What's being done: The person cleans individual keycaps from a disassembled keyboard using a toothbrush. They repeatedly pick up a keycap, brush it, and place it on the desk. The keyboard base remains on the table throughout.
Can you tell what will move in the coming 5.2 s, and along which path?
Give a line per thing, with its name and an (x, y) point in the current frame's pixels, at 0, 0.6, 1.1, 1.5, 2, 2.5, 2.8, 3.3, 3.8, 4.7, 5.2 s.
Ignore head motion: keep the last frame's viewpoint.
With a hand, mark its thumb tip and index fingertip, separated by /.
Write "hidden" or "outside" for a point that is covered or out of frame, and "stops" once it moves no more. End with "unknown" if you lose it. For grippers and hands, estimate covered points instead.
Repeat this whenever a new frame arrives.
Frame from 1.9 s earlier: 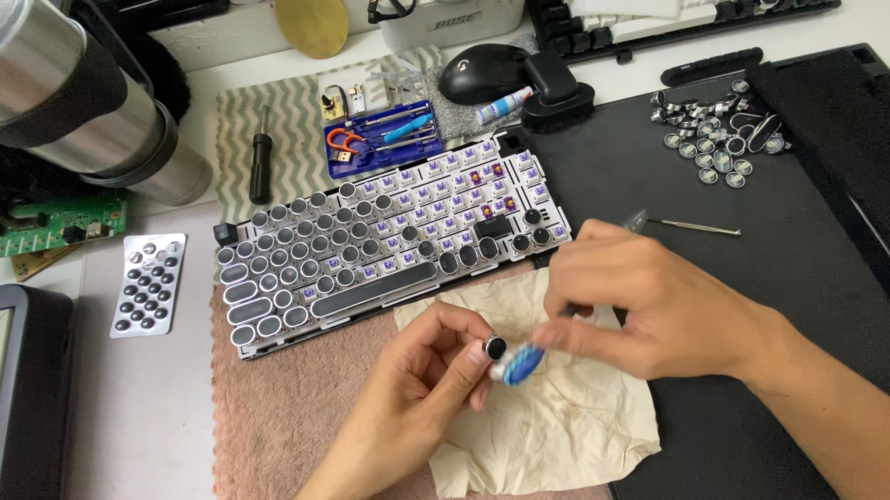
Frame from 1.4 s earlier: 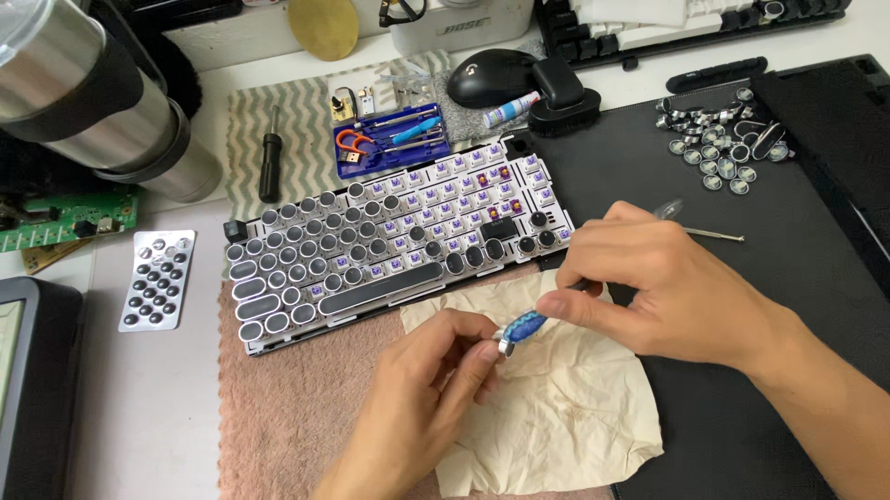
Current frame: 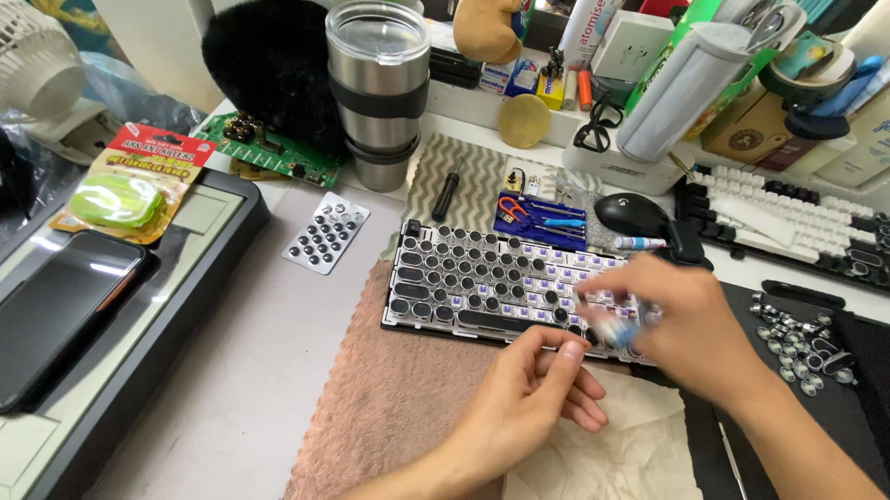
blue and grey toothbrush: (623, 328) (544, 241) (695, 218) (799, 288) (783, 267) (724, 378) (714, 380) (720, 387) (688, 416) (690, 437) (714, 433)
round black keycap with chrome rim: (591, 335) (561, 292) (543, 266) (530, 249) stops
round black keycap with chrome rim: hidden hidden hidden hidden hidden (639, 389) (647, 395) (637, 385) (656, 413) (654, 413) (641, 404)
left hand: (579, 348)/(585, 355) (576, 340)/(592, 360) (574, 347)/(583, 356) (596, 377)/(602, 376) (594, 374)/(598, 371) (621, 400)/(631, 382) (621, 402)/(626, 396) (610, 394)/(611, 392) (629, 419)/(631, 415) (623, 415)/(627, 411) (622, 409)/(623, 405)
right hand: (583, 319)/(578, 295) (526, 261)/(524, 244) (663, 236)/(695, 236) (771, 300)/(770, 296) (743, 288)/(744, 293) (632, 389)/(622, 378) (644, 401)/(633, 369) (728, 413)/(670, 391) (685, 413)/(677, 429) (679, 435)/(668, 437) (663, 443)/(655, 404)

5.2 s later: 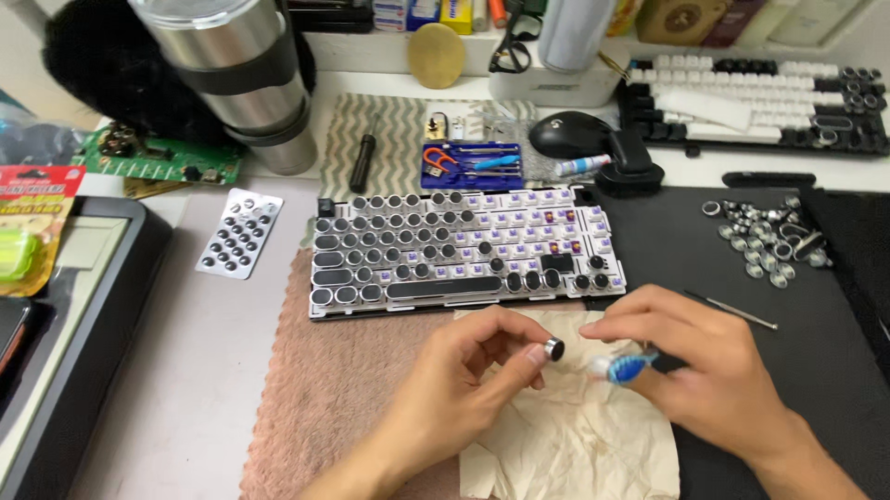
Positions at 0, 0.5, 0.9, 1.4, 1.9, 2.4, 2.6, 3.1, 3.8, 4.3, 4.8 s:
blue and grey toothbrush: (645, 358) (593, 362) (505, 209) (492, 211) (503, 217) (734, 188) (723, 194) (667, 374) (647, 337) (616, 346) (626, 348)
round black keycap with chrome rim: (553, 349) (539, 323) hidden hidden hidden hidden hidden (485, 218) stops
round black keycap with chrome rim: hidden hidden hidden hidden hidden (716, 209) (714, 208) (568, 360) (558, 364) stops
left hand: (547, 354)/(550, 349) (521, 334)/(525, 326) (493, 311)/(493, 301) (495, 315)/(495, 306) (512, 322)/(512, 308) (527, 339)/(529, 330) (527, 337)/(528, 329) (549, 363)/(566, 358) (549, 368)/(555, 367) (546, 359)/(550, 360) (550, 359)/(553, 363)
right hand: (595, 380)/(583, 340) (535, 349)/(534, 327) (487, 232)/(493, 190) (486, 231)/(483, 198) (509, 231)/(499, 201) (720, 224)/(726, 187) (712, 215)/(717, 189) (583, 376)/(620, 341) (643, 357)/(611, 335) (604, 348)/(609, 356) (609, 351)/(618, 358)

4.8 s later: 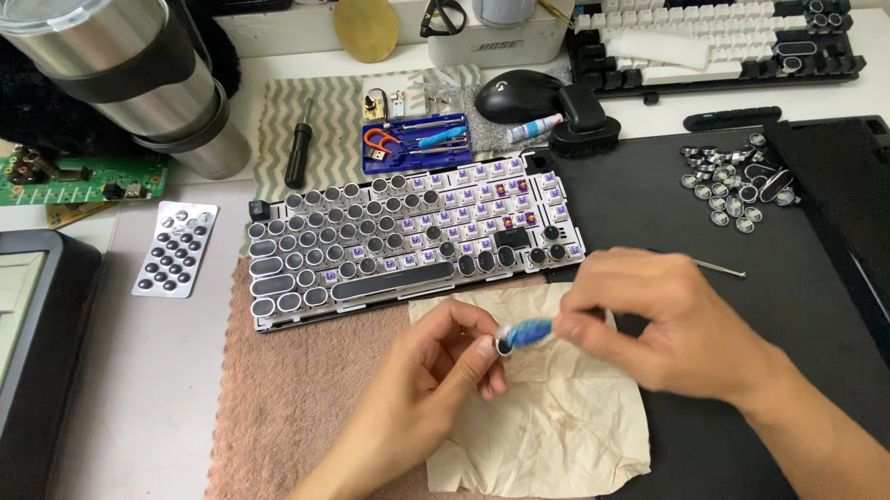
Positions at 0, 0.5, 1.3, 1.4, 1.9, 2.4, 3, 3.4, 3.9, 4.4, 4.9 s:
blue and grey toothbrush: (570, 324) (573, 313) (578, 369) (574, 368) (499, 219) (447, 213) (448, 196) (435, 191) (444, 207) (455, 207) (466, 201)
round black keycap with chrome rim: (503, 346) (493, 333) (498, 345) (497, 349) hidden hidden hidden hidden hidden hidden (451, 253)
left hand: (495, 343)/(500, 346) (487, 339)/(493, 340) (498, 344)/(503, 344) (496, 344)/(502, 345) (460, 320)/(465, 322) (463, 343)/(470, 343) (471, 342)/(476, 345) (468, 338)/(475, 339) (459, 336)/(466, 336) (456, 339)/(465, 338) (458, 345)/(465, 342)
right hand: (551, 329)/(563, 334) (554, 321)/(565, 332) (516, 360)/(504, 341) (511, 360)/(498, 340) (478, 257)/(487, 218) (456, 264)/(453, 225) (456, 262)/(459, 233) (460, 249)/(457, 230) (457, 258)/(461, 239) (453, 251)/(457, 247) (460, 250)/(460, 242)

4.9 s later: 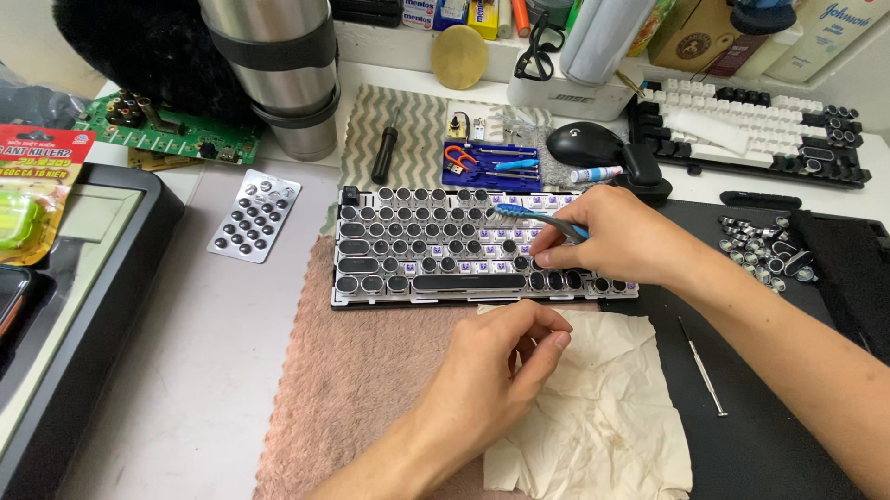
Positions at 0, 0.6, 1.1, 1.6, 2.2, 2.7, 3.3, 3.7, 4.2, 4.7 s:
blue and grey toothbrush: (553, 221) (581, 215) (742, 198) (741, 196) (729, 351) (669, 351) (639, 351) (636, 343) (676, 309) (634, 342)
round black keycap with chrome rim: hidden hidden hidden hidden (622, 338) (591, 347) (594, 342) (587, 340) (576, 333) (563, 324)
left hand: (562, 339)/(567, 338) (569, 341)/(573, 342) (580, 355)/(584, 353) (575, 346)/(580, 344) (580, 341)/(590, 331) (583, 352)/(586, 354) (586, 345)/(589, 347) (581, 342)/(585, 344) (568, 335)/(571, 341) (556, 328)/(562, 329)
right hand: (540, 263)/(538, 257) (555, 255)/(565, 251) (719, 221)/(726, 219) (715, 221)/(725, 223) (622, 354)/(633, 309) (636, 387)/(608, 320) (642, 347)/(622, 354) (635, 342)/(627, 351) (631, 327)/(625, 302) (566, 344)/(574, 326)

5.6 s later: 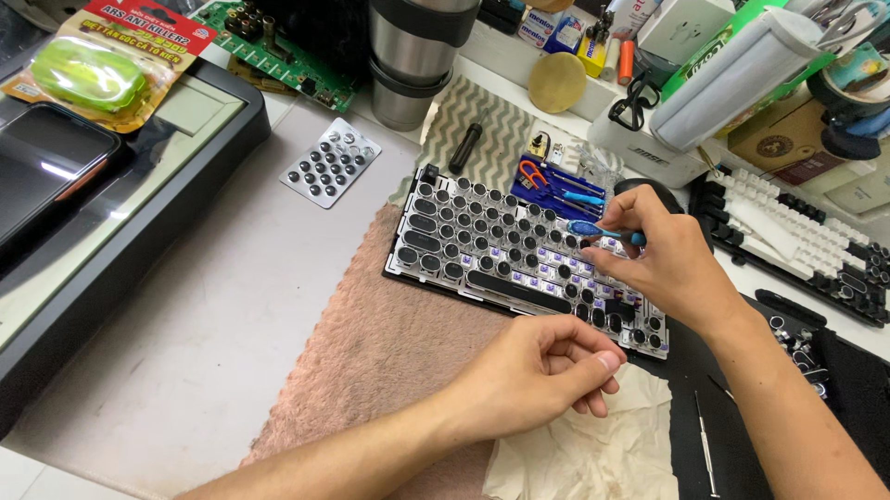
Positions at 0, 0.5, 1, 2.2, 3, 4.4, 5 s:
blue and grey toothbrush: (617, 235) (617, 238) (604, 216) (605, 218) (801, 302) (718, 407) (706, 412)
left hand: (617, 359)/(622, 363) (615, 363)/(620, 368) (617, 363)/(619, 369) (611, 373)/(614, 374) (639, 385)/(639, 383) (680, 388)/(674, 388) (670, 389)/(666, 393)
right hand: (586, 257)/(613, 225) (589, 254)/(613, 225) (584, 238)/(608, 210) (590, 237)/(607, 216) (794, 324)/(789, 330) (737, 412)/(691, 387) (727, 403)/(687, 407)

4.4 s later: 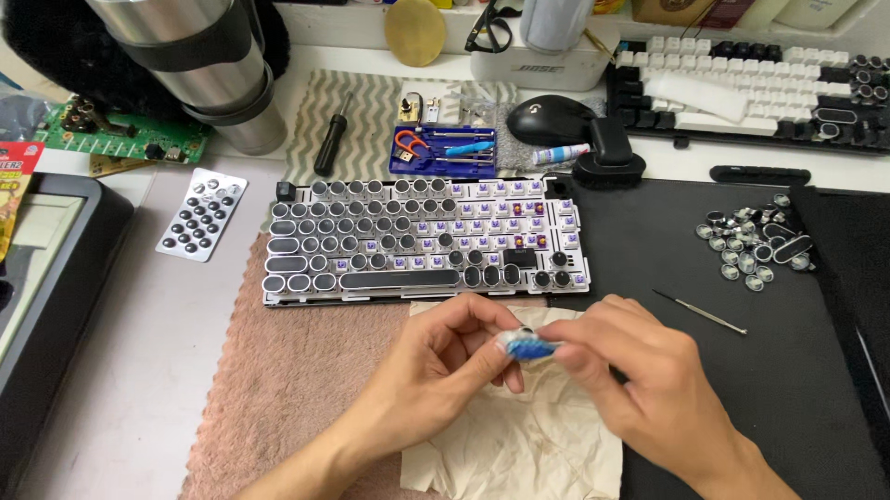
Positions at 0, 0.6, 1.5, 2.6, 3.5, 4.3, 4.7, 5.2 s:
blue and grey toothbrush: (563, 347) (565, 352) (556, 354) (548, 355) (468, 187) (451, 164) (464, 166) (756, 177)
round black keycap with chrome rim: (524, 332) (520, 341) (519, 343) (484, 336) (449, 207) (431, 191) hidden hidden
left hand: (515, 340)/(520, 338) (510, 343)/(518, 346) (511, 348)/(512, 349) (473, 338)/(484, 341) (475, 357)/(483, 354) (473, 358)/(477, 364) (498, 355)/(505, 354) (508, 345)/(522, 339)
right hand: (571, 351)/(545, 330) (571, 340)/(558, 349) (561, 347)/(554, 356) (495, 359)/(491, 328) (456, 218)/(467, 178) (437, 202)/(444, 158) (456, 204)/(454, 160) (731, 213)/(734, 197)

